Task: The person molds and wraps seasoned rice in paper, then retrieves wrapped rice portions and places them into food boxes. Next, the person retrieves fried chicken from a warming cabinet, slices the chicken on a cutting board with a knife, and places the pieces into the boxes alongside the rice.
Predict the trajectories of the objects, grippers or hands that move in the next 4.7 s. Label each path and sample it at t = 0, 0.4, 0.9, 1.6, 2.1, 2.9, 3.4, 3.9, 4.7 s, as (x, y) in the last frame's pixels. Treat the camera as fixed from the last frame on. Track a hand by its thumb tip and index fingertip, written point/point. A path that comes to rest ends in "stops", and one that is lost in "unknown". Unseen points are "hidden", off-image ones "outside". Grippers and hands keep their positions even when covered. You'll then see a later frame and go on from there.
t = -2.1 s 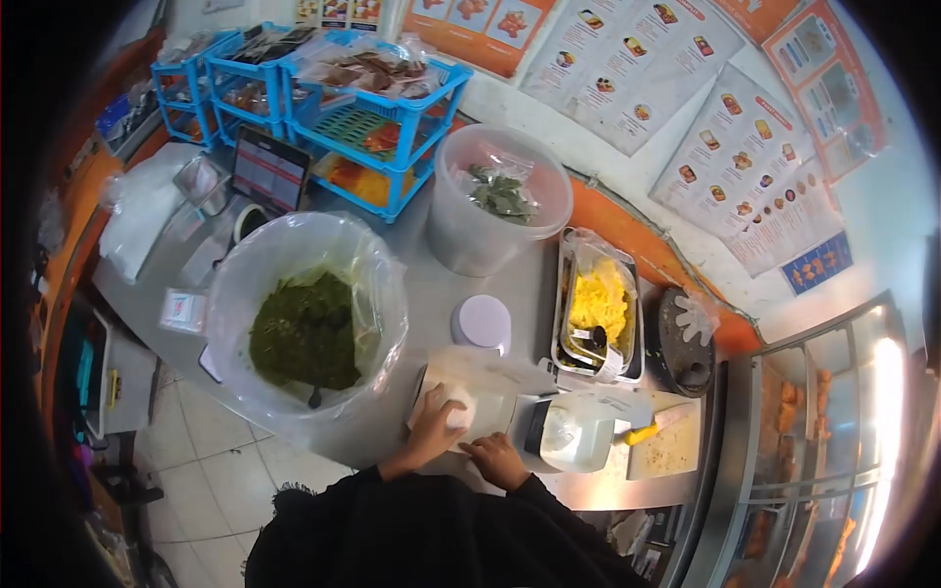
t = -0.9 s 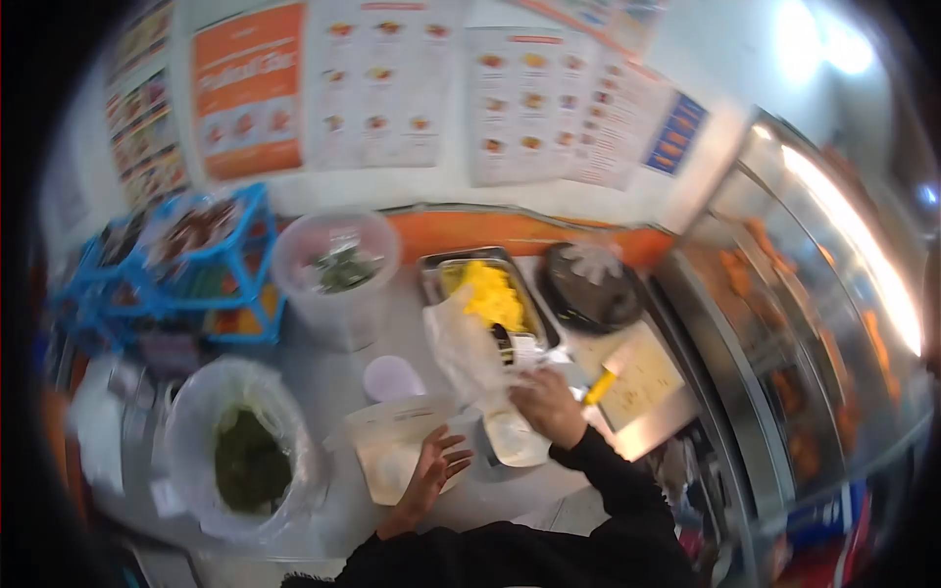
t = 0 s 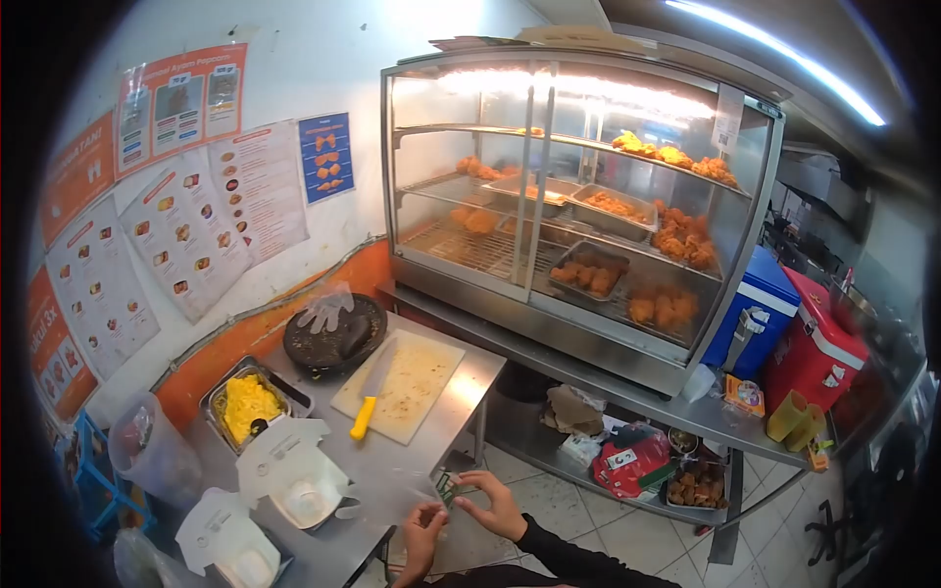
left hand: (437, 514)/(434, 506) (509, 513)/(508, 507) (515, 492)/(509, 490) (391, 528)/(372, 511) (447, 538)/(413, 521) (541, 485)/(538, 458) (591, 388)/(585, 374) (679, 353)/(689, 342) (721, 400)/(722, 388)
right hand: (458, 505)/(458, 486) (518, 501)/(511, 491) (517, 488)/(519, 492) (399, 503)/(405, 498) (436, 532)/(431, 531) (524, 446)/(511, 442) (580, 358)/(590, 342) (711, 330)/(690, 319) (763, 380)/(771, 373)

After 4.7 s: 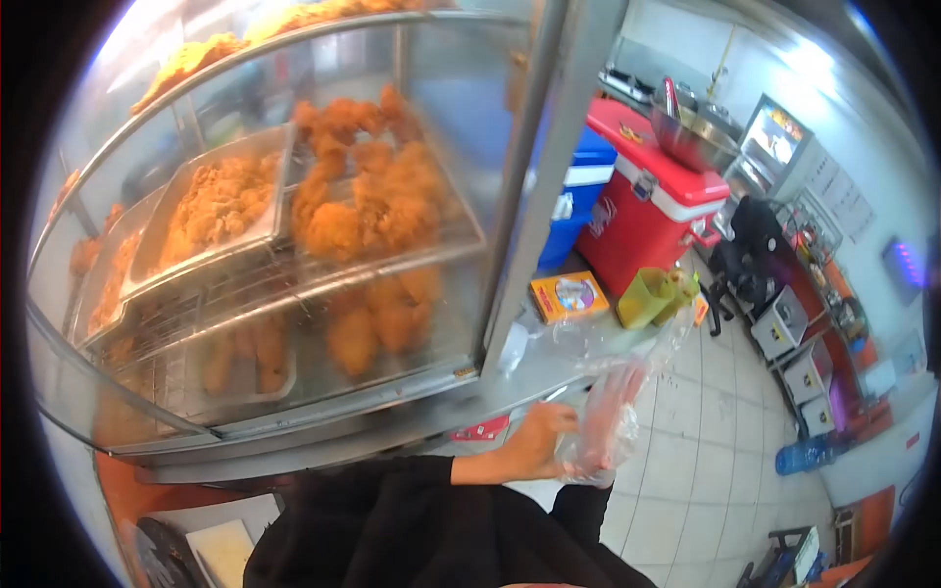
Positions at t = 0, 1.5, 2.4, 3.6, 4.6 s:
fried chicken fillet: (383, 1) (383, 1) outside outside (345, 165)
fried chicken fillet: hidden hidden hidden outside (411, 224)
sliding glass cabinet door: (301, 220) (242, 149) (124, 206) (132, 219) (224, 179)
left hand: (579, 454)/(571, 440) (273, 424)/(266, 411) (237, 419)/(227, 402) (251, 418)/(247, 414) (390, 378)/(361, 375)
right hand: (652, 431)/(647, 365) (403, 287)/(448, 258) (249, 31)/(273, 23) outside (308, 239)/(312, 183)

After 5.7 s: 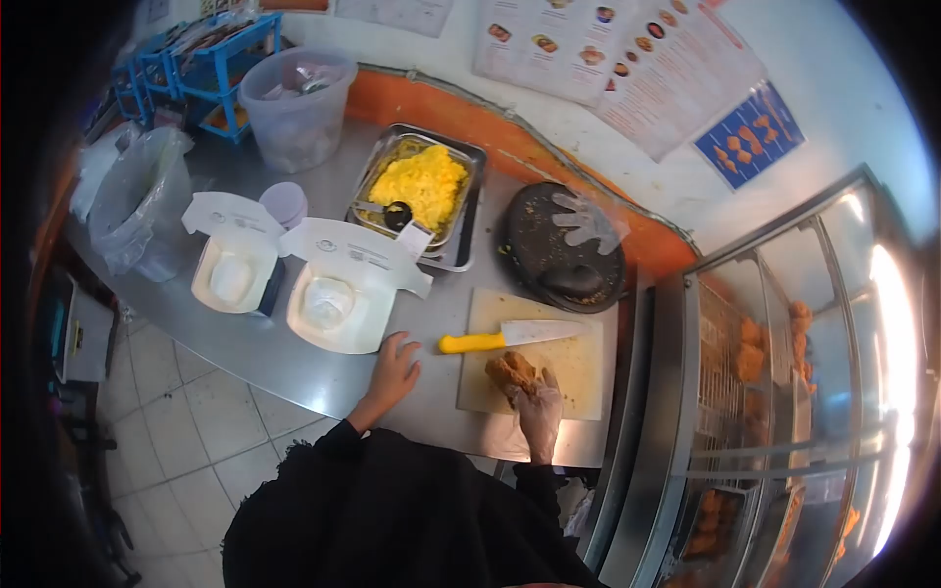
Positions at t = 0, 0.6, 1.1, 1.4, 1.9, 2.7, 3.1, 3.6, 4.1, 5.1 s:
yellow-handled knife: (510, 337) (510, 337) (510, 337) (529, 344) (602, 348) (528, 373) (538, 384) (536, 378) (536, 380) (541, 392)
fried chicken fillet: (518, 376) (563, 252) (562, 217) stops
left hand: (416, 363)/(415, 345) (420, 367)/(414, 343) (441, 352)/(434, 322) (471, 380)/(468, 359) (510, 430)/(510, 398) (504, 342)/(498, 311) (513, 345)/(500, 313) (509, 350)/(498, 319) (497, 357)/(479, 333) (500, 375)/(488, 348)
right hand: (523, 394)/(528, 377) (573, 245)/(589, 244) (506, 366)/(515, 350) (506, 369)/(479, 372) (585, 386)/(579, 382) (546, 377)/(549, 376) (553, 386)/(558, 383) (552, 380)/(556, 377) (553, 381)/(554, 376) (556, 390)/(557, 386)

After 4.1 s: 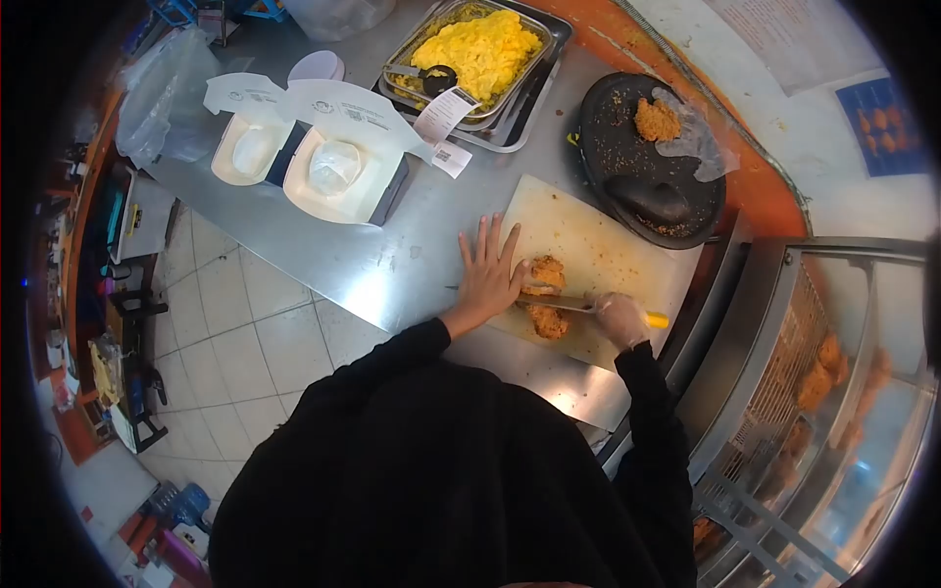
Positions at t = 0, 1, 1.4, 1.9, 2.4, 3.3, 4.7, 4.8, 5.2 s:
yellow-handled knife: (573, 306) (574, 323) (572, 320) (566, 342) (569, 340) (596, 277) (610, 267) stops
left hand: (524, 266)/(510, 231) (522, 289)/(516, 252) (532, 283)/(525, 241) (536, 296)/(533, 256) (526, 303)/(524, 264) (443, 310)/(434, 281) (335, 306)/(335, 290) (335, 302)/(335, 287) (333, 279)/(336, 265)
right hand: (591, 315)/(595, 309) (590, 328)/(593, 322) (584, 338)/(593, 332) (583, 354)/(588, 347) (581, 353)/(586, 344) (600, 317)/(617, 305) (385, 230)/(369, 198) (437, 293)/(418, 262) (513, 360)/(513, 348)

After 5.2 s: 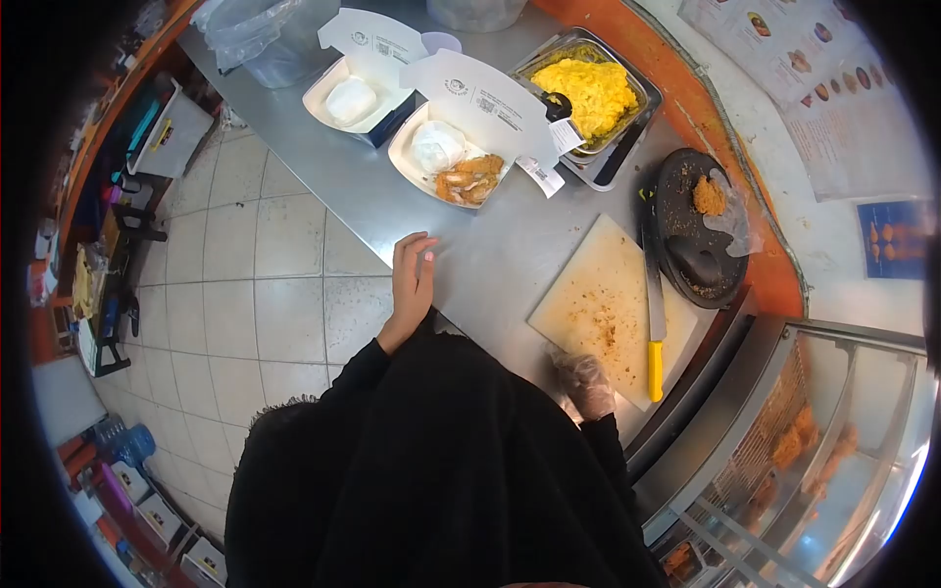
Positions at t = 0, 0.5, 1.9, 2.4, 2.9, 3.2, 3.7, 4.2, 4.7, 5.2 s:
yellow-handled knife: (654, 309) (654, 309) (654, 309) (654, 309) (662, 298) (655, 313) (643, 306) (643, 310) (634, 319) (627, 314)
fried chicken fillet: (710, 196) (710, 196) (728, 207) (618, 300) stops
left hand: (427, 254)/(432, 242) (397, 246)/(401, 234) (531, 235)/(527, 236) (562, 269)/(558, 267) (610, 277)/(611, 268) (646, 261)/(656, 220) (635, 263)/(643, 235) (633, 262)/(644, 237) (631, 264)/(641, 239) (624, 254)/(636, 228)
right hand: (558, 375)/(559, 364) (538, 179)/(548, 177) (729, 216)/(735, 211) (618, 339)/(634, 321) (665, 338)/(669, 324) (663, 328)/(662, 321) (661, 315)/(662, 313) (654, 326)/(660, 321) (649, 331)/(650, 329) (637, 325)/(639, 324)

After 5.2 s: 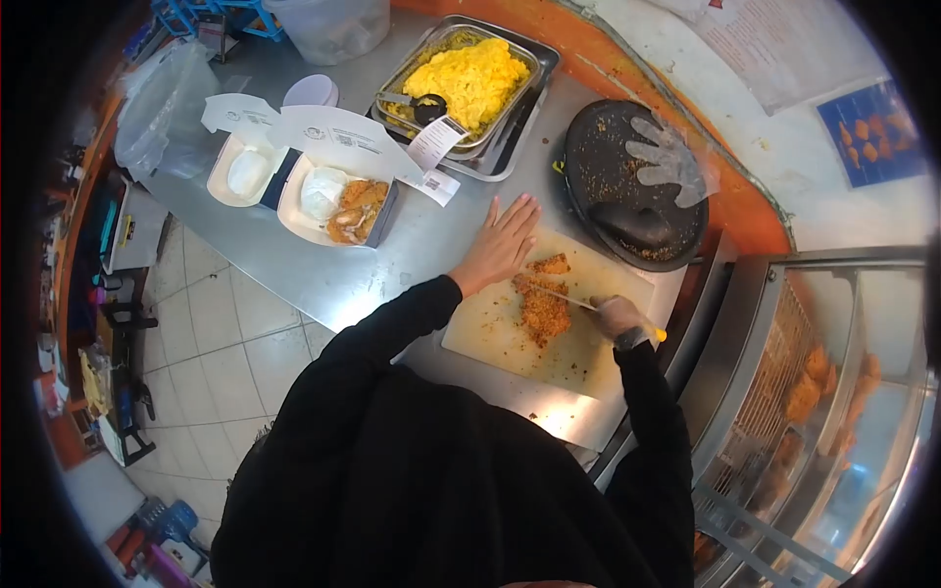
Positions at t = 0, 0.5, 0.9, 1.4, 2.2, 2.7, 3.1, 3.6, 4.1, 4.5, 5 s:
yellow-handled knife: (573, 300) (576, 295) (573, 315) (571, 313) (570, 327) (567, 343) (569, 335) (567, 323) (561, 320) (601, 288) hidden
left hand: (534, 242)/(540, 210) (528, 259)/(533, 224) (534, 262)/(535, 228) (523, 267)/(524, 235) (521, 283)/(524, 252) (532, 283)/(535, 253) (531, 272)/(539, 244) (527, 277)/(530, 251) (522, 292)/(530, 267) (426, 317)/(429, 294) (345, 348)/(349, 332)
right hand: (587, 310)/(590, 307) (591, 312)/(596, 310) (583, 327)/(593, 326) (588, 323)/(593, 320) (584, 336)/(592, 332) (580, 356)/(584, 351) (576, 351)/(584, 348) (574, 353)/(583, 350) (576, 347)/(584, 346) (600, 342)/(620, 336) (538, 337)/(538, 262)

